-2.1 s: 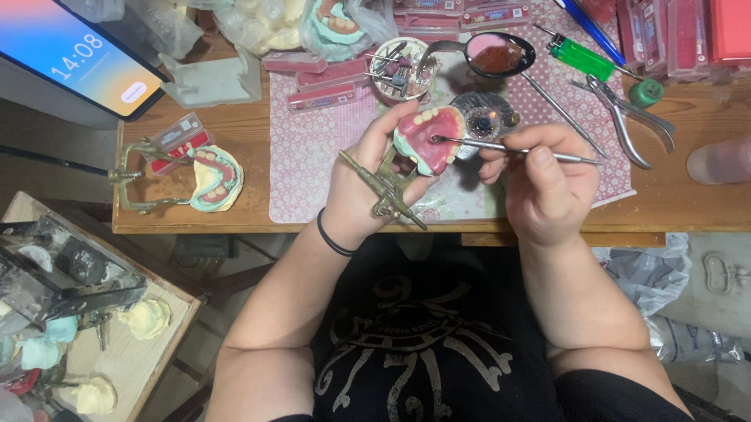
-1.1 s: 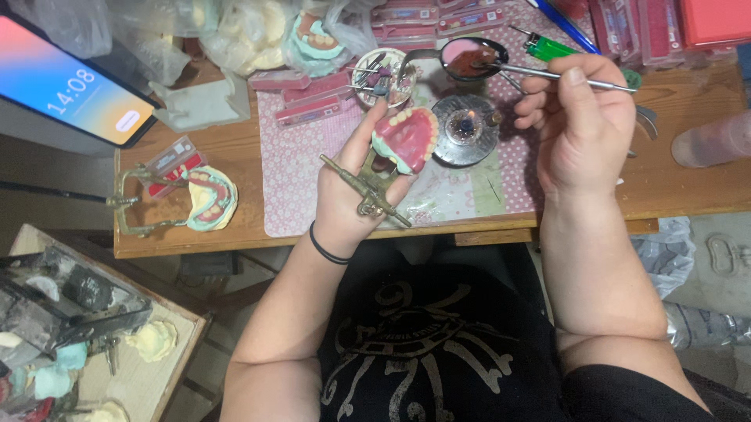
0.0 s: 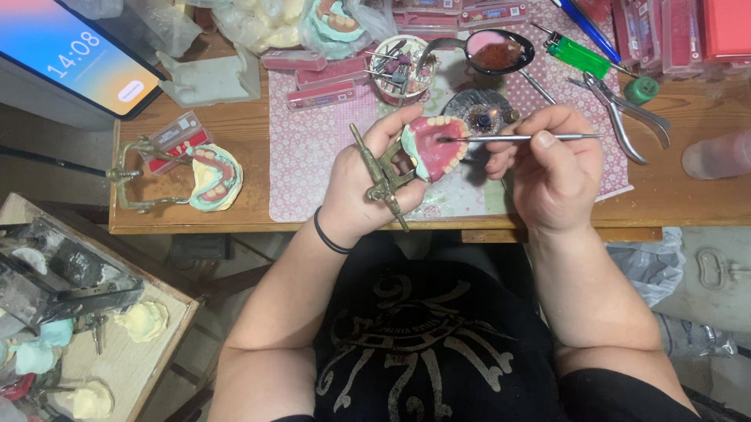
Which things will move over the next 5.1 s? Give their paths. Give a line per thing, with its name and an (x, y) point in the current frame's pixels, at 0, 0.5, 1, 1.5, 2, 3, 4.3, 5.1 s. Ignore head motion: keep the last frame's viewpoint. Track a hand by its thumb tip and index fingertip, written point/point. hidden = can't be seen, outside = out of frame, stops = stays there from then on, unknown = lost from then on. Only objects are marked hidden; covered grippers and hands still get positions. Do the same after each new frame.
pink wax upper denture on brass articulator half: (417, 157) (416, 157) (416, 157) (411, 153) (406, 150) (406, 142) (412, 150) (411, 149)
thin metal wax spatula: (520, 138) (522, 137) (527, 138) (556, 120) (557, 121) (558, 124) (520, 147) (526, 156)
right hand: (539, 134)/(529, 128) (542, 135)/(532, 128) (550, 134)/(540, 130) (577, 107)/(564, 115) (581, 108)/(568, 114) (581, 111)/(569, 117) (545, 136)/(527, 135) (551, 149)/(533, 149)

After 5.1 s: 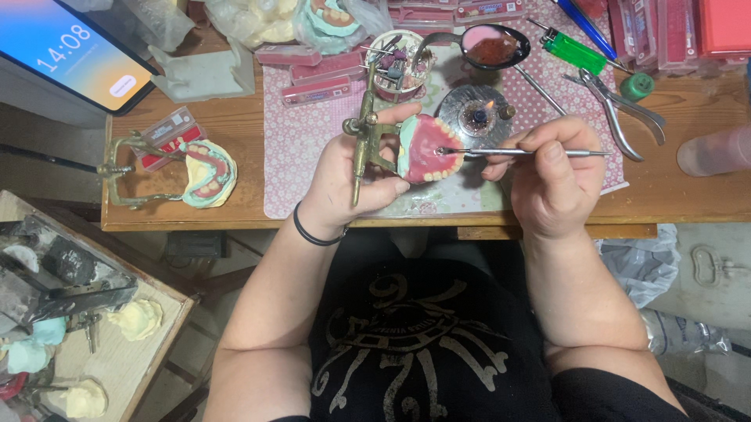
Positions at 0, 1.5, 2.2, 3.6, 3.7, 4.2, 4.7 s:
thin metal wax spatula: (522, 152) (547, 170) (577, 94) (552, 119) (551, 120) (555, 122) (556, 124)
left hand: (409, 184)/(411, 110) (415, 179)/(401, 105) (408, 164)/(395, 95) (417, 161)/(392, 96) stops
right hand: (548, 145)/(529, 146) (560, 168)/(535, 166) (596, 84)/(582, 86) (578, 103)/(556, 110) stops

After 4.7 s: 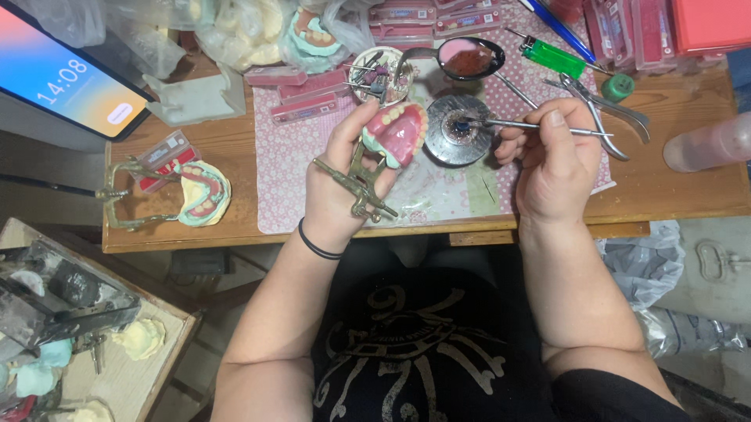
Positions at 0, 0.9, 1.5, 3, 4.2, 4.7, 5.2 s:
thin metal wax spatula: (535, 128) (504, 147) (507, 152) (524, 128) (495, 161) (528, 128) (529, 130)
left hand: (401, 166)/(375, 106) (402, 172)/(386, 113) (400, 173)/(385, 112) (402, 178)/(375, 119) (399, 173)/(373, 122) (397, 171)/(371, 116) (401, 170)/(366, 104)
right hand: (555, 110)/(537, 116) (521, 145)/(499, 144) (524, 150)/(505, 149) (554, 124)/(522, 122) (503, 167)/(487, 159) (547, 114)/(528, 119) (549, 112)/(528, 121)

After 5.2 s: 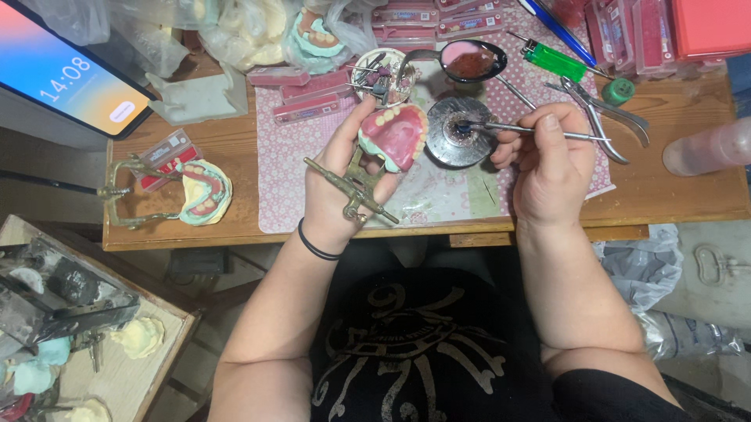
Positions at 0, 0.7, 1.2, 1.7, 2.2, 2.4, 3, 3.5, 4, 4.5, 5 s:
thin metal wax spatula: (532, 131) (550, 86) (544, 118) (479, 162) (479, 164) (486, 160) (557, 84) (530, 122) (488, 144) (495, 147) (500, 141)
left hand: (405, 169)/(371, 104) (411, 174)/(384, 111) (407, 178)/(387, 114) stops
right hand: (551, 114)/(530, 122) (565, 71)/(549, 78) (574, 102)/(543, 109) (491, 160)/(478, 155) (493, 164)/(479, 159) (498, 159)/(485, 154) (579, 71)/(558, 75) (554, 112)/(534, 113) (503, 137)/(490, 136) (508, 141)/(498, 140) (513, 132)/(504, 134)

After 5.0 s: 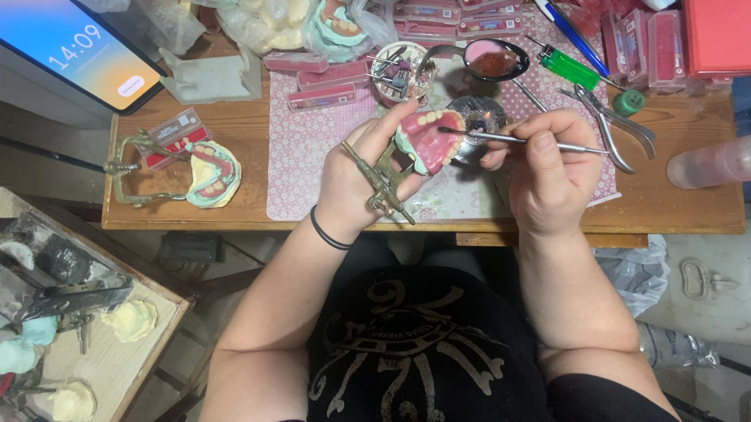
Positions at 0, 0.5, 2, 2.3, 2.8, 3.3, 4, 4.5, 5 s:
thin metal wax spatula: (522, 141) (520, 153) (506, 152) (498, 164) (508, 164) (565, 94) (507, 161) (501, 166) (490, 163)
left hand: (426, 173)/(413, 109) (425, 174)/(411, 108) (418, 167)/(400, 108) (417, 166)/(399, 108) (419, 168)/(402, 109) (421, 165)/(398, 107) stops
right hand: (537, 133)/(525, 135) (537, 146)/(514, 148) (523, 154)/(500, 149) (510, 166)/(491, 162) (521, 162)/(501, 164) (585, 79)/(567, 83) (522, 163)/(502, 158) (514, 169)/(493, 163) (503, 172)/(485, 161)

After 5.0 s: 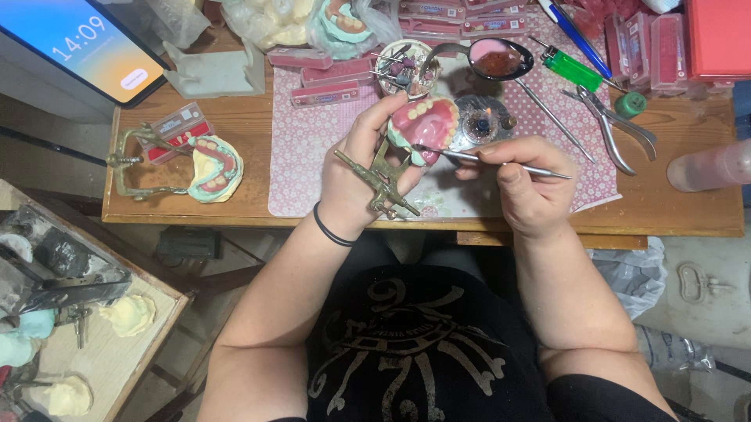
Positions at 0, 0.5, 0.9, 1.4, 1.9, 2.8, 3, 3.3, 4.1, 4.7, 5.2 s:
thin metal wax spatula: (492, 162) (506, 169) (572, 95) (530, 142) (498, 152) (510, 176) (513, 175) (514, 176) (556, 130) (556, 132) (564, 139)
right hand: (505, 170)/(486, 159) (520, 174)/(497, 167) (593, 86)/(575, 86) (552, 140)/(532, 139) (512, 155)/(500, 147) (524, 180)/(509, 171) (526, 178)/(511, 171) (528, 180)/(514, 172) (581, 111)/(557, 120) (580, 113)/(558, 122) (595, 127)/(566, 129)

